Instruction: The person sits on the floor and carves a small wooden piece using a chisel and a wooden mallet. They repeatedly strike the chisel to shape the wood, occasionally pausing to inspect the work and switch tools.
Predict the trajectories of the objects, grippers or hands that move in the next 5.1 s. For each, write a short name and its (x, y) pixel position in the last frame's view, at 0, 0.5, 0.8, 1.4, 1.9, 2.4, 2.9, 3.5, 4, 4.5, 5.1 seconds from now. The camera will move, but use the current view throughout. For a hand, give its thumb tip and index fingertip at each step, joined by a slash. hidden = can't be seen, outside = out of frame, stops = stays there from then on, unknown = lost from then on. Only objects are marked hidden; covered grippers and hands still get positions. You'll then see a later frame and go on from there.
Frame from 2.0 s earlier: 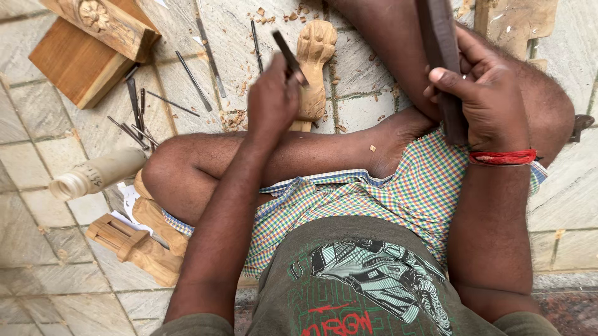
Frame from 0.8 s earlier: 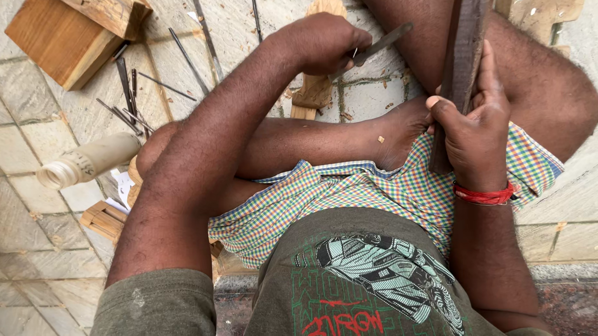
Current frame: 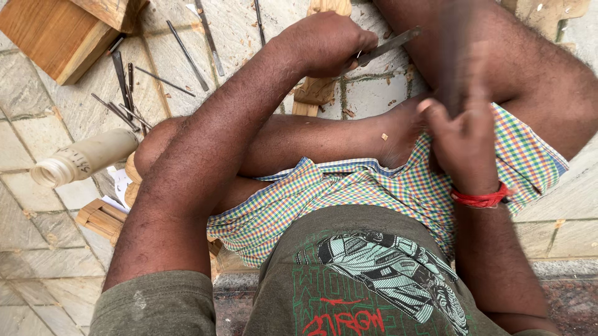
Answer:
dark wooden mallet: (454, 61) (447, 66) (446, 63) (437, 66) (443, 67) (455, 67) (468, 70) (454, 75) (450, 76) (458, 73) (461, 73)
flat steel chisel: (383, 48) (379, 45) (376, 40) (375, 46) (375, 42) (363, 38) (323, 93) (308, 58) (350, 45) (378, 43) (382, 44)
left hand: (353, 63)/(362, 51) (348, 59)/(355, 53) (344, 54)/(354, 50) (347, 54)/(358, 45) (341, 56)/(352, 48) (336, 62)/(338, 52) (322, 94)/(317, 91) (321, 76)/(317, 69) (352, 52)/(351, 44) (356, 59)/(358, 49) (359, 62)/(362, 47)
right hand: (428, 109)/(486, 45) (424, 107)/(471, 48) (430, 110)/(472, 50) (421, 108)/(471, 49) (426, 103)/(476, 42) (436, 104)/(477, 32) (448, 100)/(485, 32) (438, 102)/(472, 40) (434, 105)/(468, 43) (436, 92)/(472, 55) (438, 92)/(477, 42)

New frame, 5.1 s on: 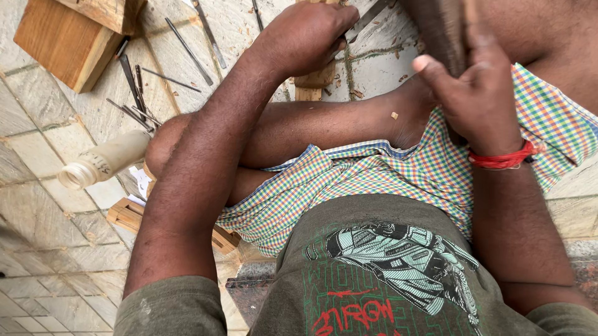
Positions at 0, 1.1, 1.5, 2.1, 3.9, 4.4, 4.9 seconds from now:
carved wooden leg with paw end: (316, 47) (316, 47) (316, 47) (316, 47) (316, 47) (310, 7) (309, 79)
dark wooden mallet: (444, 39) (452, 42) (427, 34) (469, 35) hidden outside outside
flat steel chisel: (365, 21) (356, 25) (345, 22) (302, 79) (252, 58) stops
left hand: (344, 43)/(346, 27) (333, 45)/(338, 32) (329, 49)/(327, 36) (318, 84)/(308, 80) (325, 64)/(277, 48) (316, 57)/(295, 23) (284, 41)/outside
right hand: (420, 62)/(459, 2) (416, 56)/outside (413, 68)/outside (440, 58)/outside unknown

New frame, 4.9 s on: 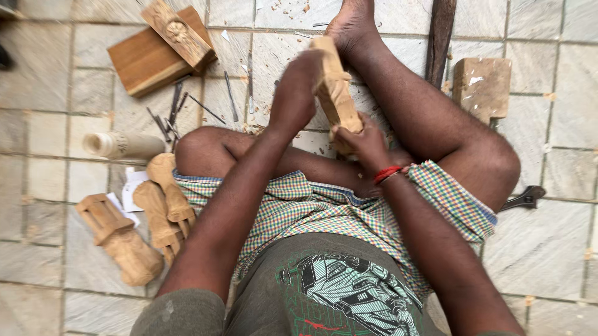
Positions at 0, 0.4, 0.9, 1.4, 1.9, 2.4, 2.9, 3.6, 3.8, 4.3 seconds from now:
carved wooden leg with paw end: (336, 95) (294, 95) (291, 96) (292, 95) (295, 95) (294, 93) (284, 84) (283, 91) (287, 91) (294, 102)
flat steel chisel: (272, 102) (272, 102) (272, 102) (272, 102) (272, 102) (272, 102) (272, 102) (296, 108) (304, 110) (326, 116)
left hand: (312, 88)/(318, 64) (323, 127)/(304, 116) (326, 132)/(301, 109) (331, 127)/(297, 103) (330, 126)/(301, 102) (332, 126)/(301, 101) (322, 124)/(305, 106) (328, 145)/(303, 119) (335, 136)/(301, 113) (334, 146)/(314, 141)
right hand: (333, 133)/(350, 113) (321, 135)/(333, 115) (324, 141)/(331, 118) (333, 135)/(332, 117) (335, 136)/(339, 118) (326, 91)/(325, 80) (280, 89)/(271, 88) (298, 46)/(302, 47) (347, 86)/(348, 77) (330, 123)/(330, 115)

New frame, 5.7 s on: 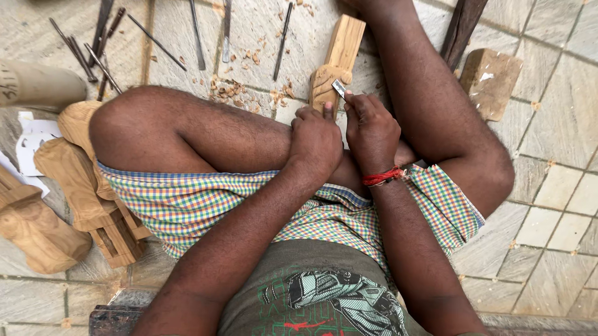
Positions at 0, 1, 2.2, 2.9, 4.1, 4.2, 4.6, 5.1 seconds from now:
left hand: (331, 136)/(323, 103) (331, 141)/(317, 124) (330, 144)/(318, 139) (329, 145)/(318, 143) (329, 145)/(319, 147) (329, 146)/(319, 147) (329, 145)/(318, 144) (328, 140)/(319, 141)
right hand: (345, 100)/(346, 94) (344, 100)/(346, 95) (336, 112)/(338, 105) (341, 108)/(343, 103) (338, 108)/(339, 104) stops

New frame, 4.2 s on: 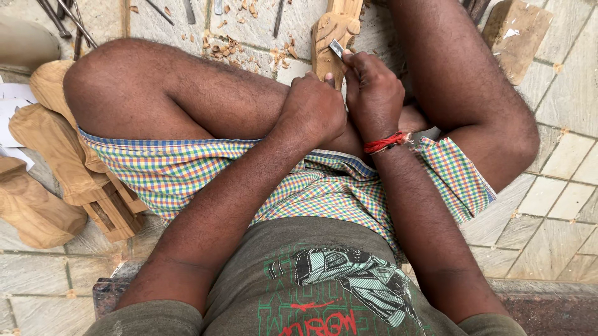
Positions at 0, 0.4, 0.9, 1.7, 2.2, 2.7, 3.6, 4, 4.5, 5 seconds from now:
flat steel chisel: (339, 51) (342, 49) (338, 52) (337, 47) (333, 50) (331, 56) (331, 54) (326, 52) (324, 55) (353, 47)
left hand: (334, 108)/(323, 110) (334, 107)/(322, 107) (333, 103)/(323, 105) (331, 106)/(323, 106) (330, 105)/(323, 106) (329, 104)/(323, 103) (323, 102)/(321, 97) (319, 93)/(313, 95) (319, 97)/(313, 97) (329, 92)/(319, 74)
right hand: (345, 63)/(347, 57) (344, 59)/(347, 52) (342, 62)/(343, 55) (340, 58)/(342, 47) (336, 62)/(339, 54) (330, 63)/(335, 53) (332, 63)/(335, 56) (328, 64)/(330, 50) (336, 58)/(339, 49) (352, 57)/(356, 46)

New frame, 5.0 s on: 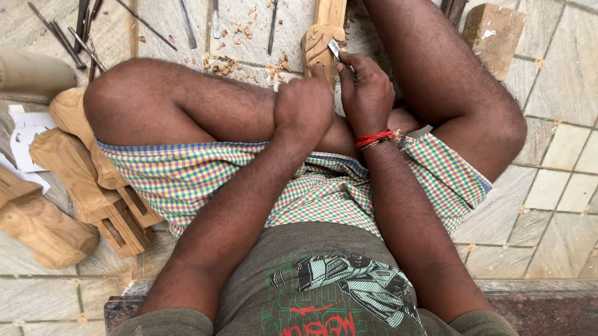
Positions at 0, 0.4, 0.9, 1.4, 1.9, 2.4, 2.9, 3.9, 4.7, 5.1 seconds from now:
carved wooden leg with paw end: (322, 45) (322, 46) (322, 48) (323, 47) (321, 43) (320, 39) (328, 44) (336, 50) stops
flat steel chisel: (339, 54) (337, 50) (337, 37) (339, 42) (338, 41) (351, 76) (393, 110) (368, 79) stops
left hand: (322, 98)/(311, 82) (328, 107)/(316, 85) (327, 112)/(316, 95) (330, 107)/(317, 91) (327, 106)/(316, 82) (321, 99)/(319, 85) (351, 90)/(359, 68) (335, 96)/(313, 83) (339, 93)/(305, 66) (338, 92)/(306, 67)
right hand: (339, 63)/(342, 53) (340, 60)/(342, 51) (339, 42)/(343, 35) (342, 49)/(344, 40) (337, 55)/(337, 45) (360, 87)/(354, 73) (421, 107)/(382, 77) (389, 61)/(361, 66) (397, 62)/(367, 66) (397, 60)/(367, 64)

